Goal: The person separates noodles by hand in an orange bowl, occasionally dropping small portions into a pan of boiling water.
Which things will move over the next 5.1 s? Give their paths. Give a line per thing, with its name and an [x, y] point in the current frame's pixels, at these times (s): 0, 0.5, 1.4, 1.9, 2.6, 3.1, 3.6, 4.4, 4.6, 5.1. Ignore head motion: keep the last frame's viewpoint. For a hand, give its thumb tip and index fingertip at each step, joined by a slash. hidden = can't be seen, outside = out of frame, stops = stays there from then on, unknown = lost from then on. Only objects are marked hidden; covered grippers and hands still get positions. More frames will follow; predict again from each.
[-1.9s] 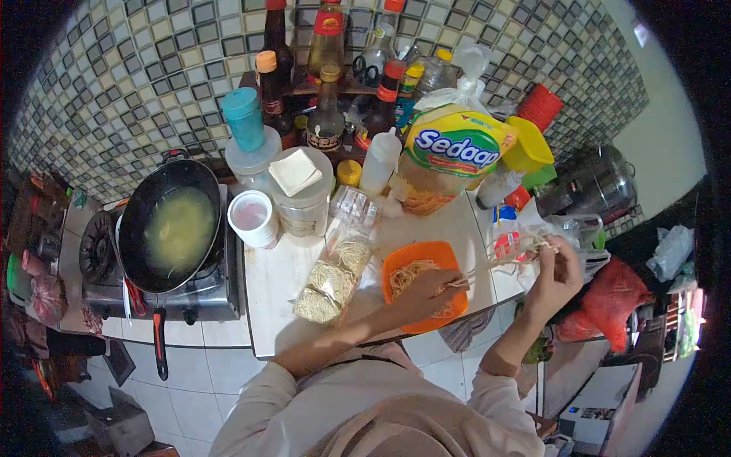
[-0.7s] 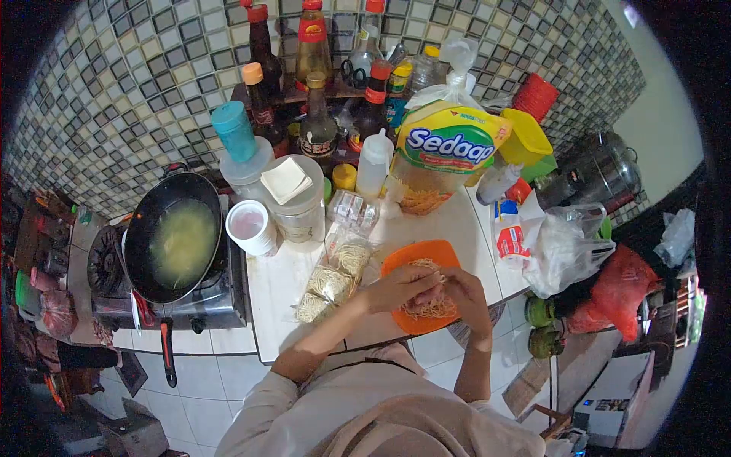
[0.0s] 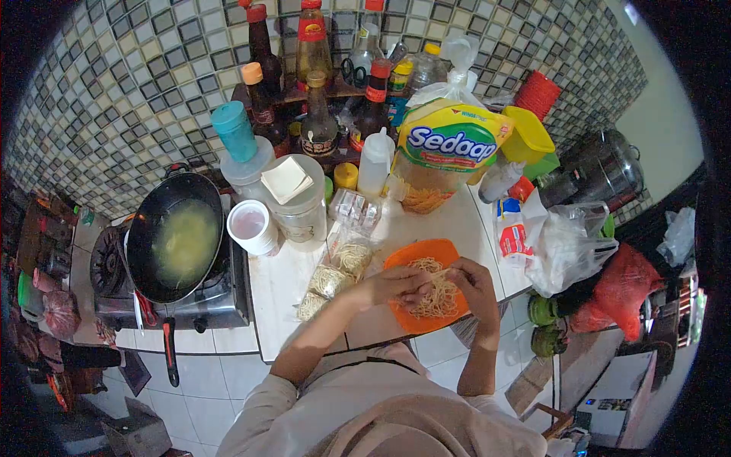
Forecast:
small bunch of noodle strands: [437, 274] [430, 259] [432, 261] [429, 263] [432, 264] [425, 260] [442, 279] [419, 259] [425, 264] [412, 260]
left hand: [426, 276]/[423, 293] [426, 257]/[440, 269] [423, 257]/[436, 268] [430, 268]/[431, 266] [422, 260]/[436, 270] [426, 264]/[433, 258] [439, 288]/[444, 283] [415, 260]/[421, 262] [421, 267]/[426, 273] [398, 250]/[411, 255]
right hand: [450, 272]/[447, 271] [438, 269]/[436, 269] [438, 269]/[435, 261] [438, 280]/[438, 272] [444, 267]/[444, 266] [435, 275]/[437, 267] [442, 280]/[447, 273] [425, 282]/[428, 275] [430, 279]/[432, 271] [421, 277]/[425, 258]

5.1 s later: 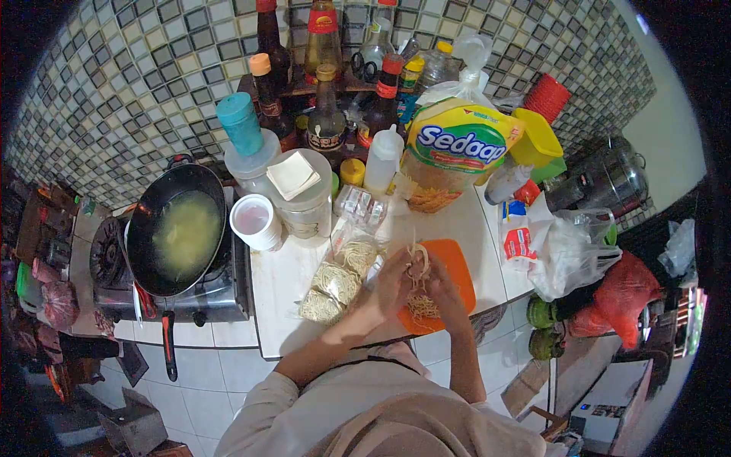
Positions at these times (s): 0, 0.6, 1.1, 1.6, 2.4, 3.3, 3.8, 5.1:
small bunch of noodle strands: [418, 260] [421, 262] [430, 276] [235, 291] [166, 243] hidden hidden hidden
small bunch of noodle strands: hidden hidden hidden hidden hidden [456, 279] [473, 275] [442, 280]
left hand: [404, 250]/[417, 256] [415, 256]/[423, 270] [429, 278]/[435, 278] [243, 281]/[255, 277] [168, 241]/[170, 243] [433, 295]/[436, 272] [460, 294]/[457, 288] [442, 284]/[442, 295]
right hand: [426, 278]/[431, 259] [428, 279]/[429, 276] [445, 277]/[445, 275] [436, 278]/[437, 272] [436, 283]/[442, 266] [463, 275]/[460, 272] [488, 262]/[478, 262] [451, 289]/[452, 259]

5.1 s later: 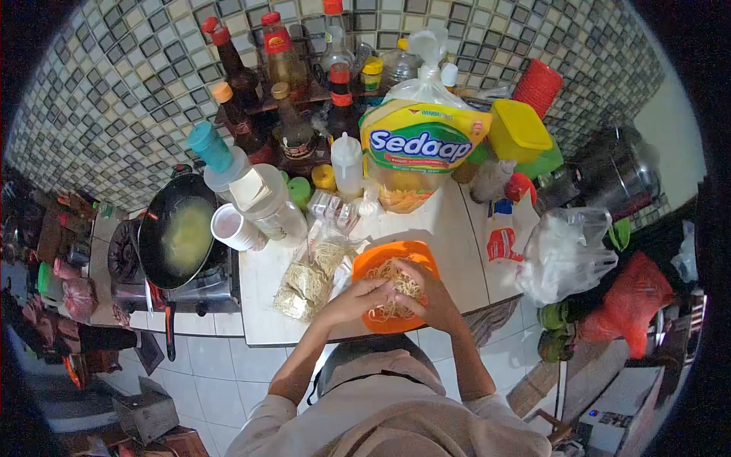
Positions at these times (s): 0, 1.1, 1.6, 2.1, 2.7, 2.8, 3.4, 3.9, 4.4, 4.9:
small bunch of noodle strands: [392, 283] [389, 280] [392, 280] [397, 271] [399, 279] [399, 280] [395, 277] [399, 280] [388, 261] [395, 266]
left hand: [391, 287]/[394, 298] [386, 285]/[391, 283] [378, 289]/[372, 274] [388, 284]/[382, 273] [403, 287]/[392, 273] [405, 289]/[396, 277] [383, 277]/[384, 283] [389, 287]/[393, 291] [388, 268]/[396, 260] [394, 277]/[402, 263]
right hand: [399, 292]/[401, 263] [398, 287]/[393, 273] [410, 285]/[409, 268] [411, 274]/[410, 263] [415, 276]/[417, 269] [411, 279]/[413, 271] [412, 284]/[411, 261] [406, 273]/[403, 268] [398, 270]/[390, 263] [388, 287]/[384, 275]

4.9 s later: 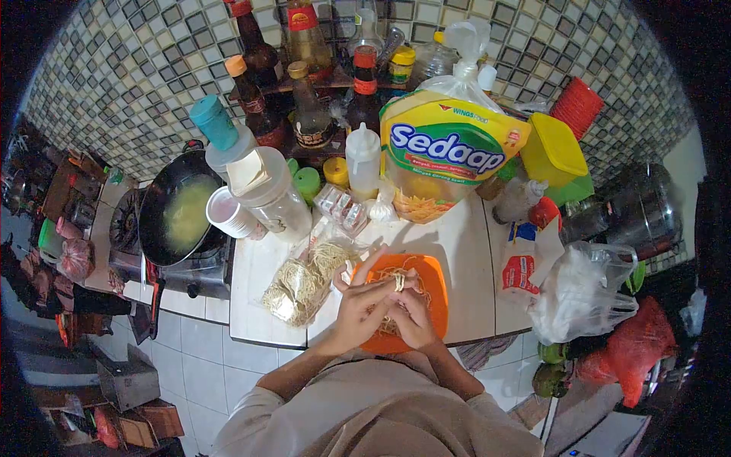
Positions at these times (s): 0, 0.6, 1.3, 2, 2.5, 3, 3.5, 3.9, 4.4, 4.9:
small bunch of noodle strands: [399, 282] [393, 279] [383, 279] [413, 292] [403, 294] [363, 277] [399, 295] [405, 292] [357, 260] [334, 257]
left hand: [395, 296]/[407, 281] [388, 291]/[393, 283] [376, 284]/[391, 282] [407, 314]/[412, 311] [401, 298]/[404, 287] [367, 284]/[368, 278] [406, 309]/[408, 281] [403, 293]/[408, 276] [356, 262]/[368, 243] [318, 252]/[341, 245]
right hand: [388, 304]/[385, 290] [394, 302]/[394, 290] [395, 307]/[392, 294] [406, 304]/[406, 297] [399, 319]/[392, 310] [386, 308]/[385, 290] [410, 309]/[409, 288] [424, 312]/[424, 290] [390, 319]/[386, 311] [431, 296]/[427, 296]

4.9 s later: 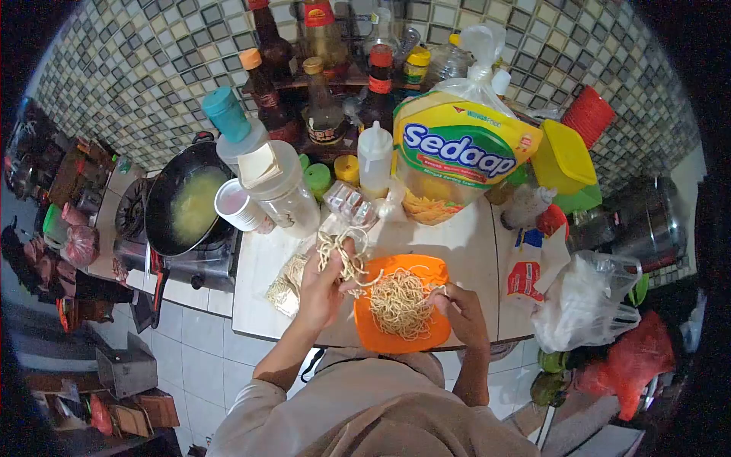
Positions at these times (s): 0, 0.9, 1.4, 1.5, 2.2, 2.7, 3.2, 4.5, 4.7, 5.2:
small bunch of noodle strands: [343, 254] [158, 189] [162, 188] [165, 188] [177, 191] hidden hidden hidden hidden hidden
small bunch of noodle strands: hidden hidden hidden hidden hidden hidden hidden [400, 284] [387, 281] [371, 275]
left hand: [327, 248]/[350, 242] [154, 183]/[158, 185] [163, 182]/[168, 182] [166, 181]/[171, 182] [172, 181]/[166, 179] [169, 188]/[163, 179] [322, 265]/[322, 258] [384, 284]/[403, 280] [366, 282]/[378, 282] [354, 275]/[367, 279]
right hand: [437, 297]/[433, 298] [400, 326]/[398, 303] [400, 327]/[400, 303] [400, 327]/[401, 303] [404, 329]/[405, 304] [396, 323]/[402, 291] [420, 300]/[417, 289] [398, 314]/[394, 298] [402, 310]/[400, 299] [401, 322]/[405, 294]

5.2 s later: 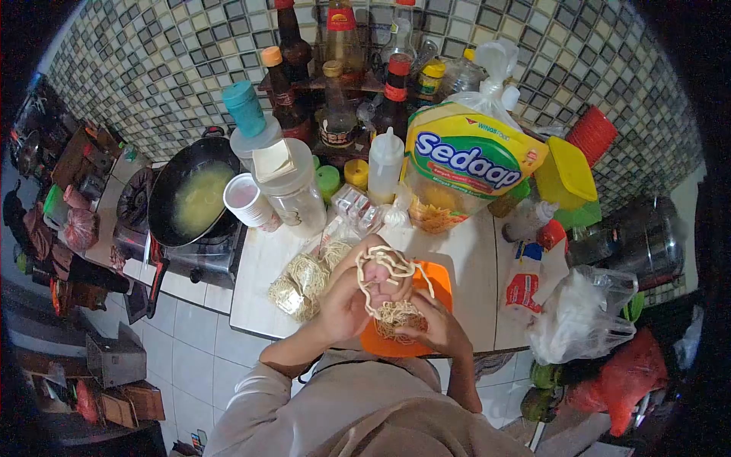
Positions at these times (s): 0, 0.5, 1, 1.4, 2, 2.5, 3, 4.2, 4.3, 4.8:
small bunch of noodle strands: [385, 271] [368, 264] [418, 298] [459, 303] [450, 291] [430, 292] [434, 284] [426, 306] [425, 305] [399, 274]
left hand: [369, 270]/[380, 275] [354, 262]/[365, 269] [399, 298]/[412, 289] [384, 302]/[403, 267] [414, 303]/[423, 298] [416, 319]/[428, 280] [377, 293]/[367, 319] [414, 318]/[423, 324] [412, 319]/[423, 330] [400, 280]/[411, 264]
right hand: [402, 325]/[408, 298] [411, 314]/[409, 296] [445, 302]/[439, 308] [480, 314]/[463, 303] [491, 297]/[472, 289] [448, 304]/[439, 292] [488, 261]/[473, 269] [440, 302]/[439, 298] [446, 288]/[443, 284] [412, 300]/[409, 289]

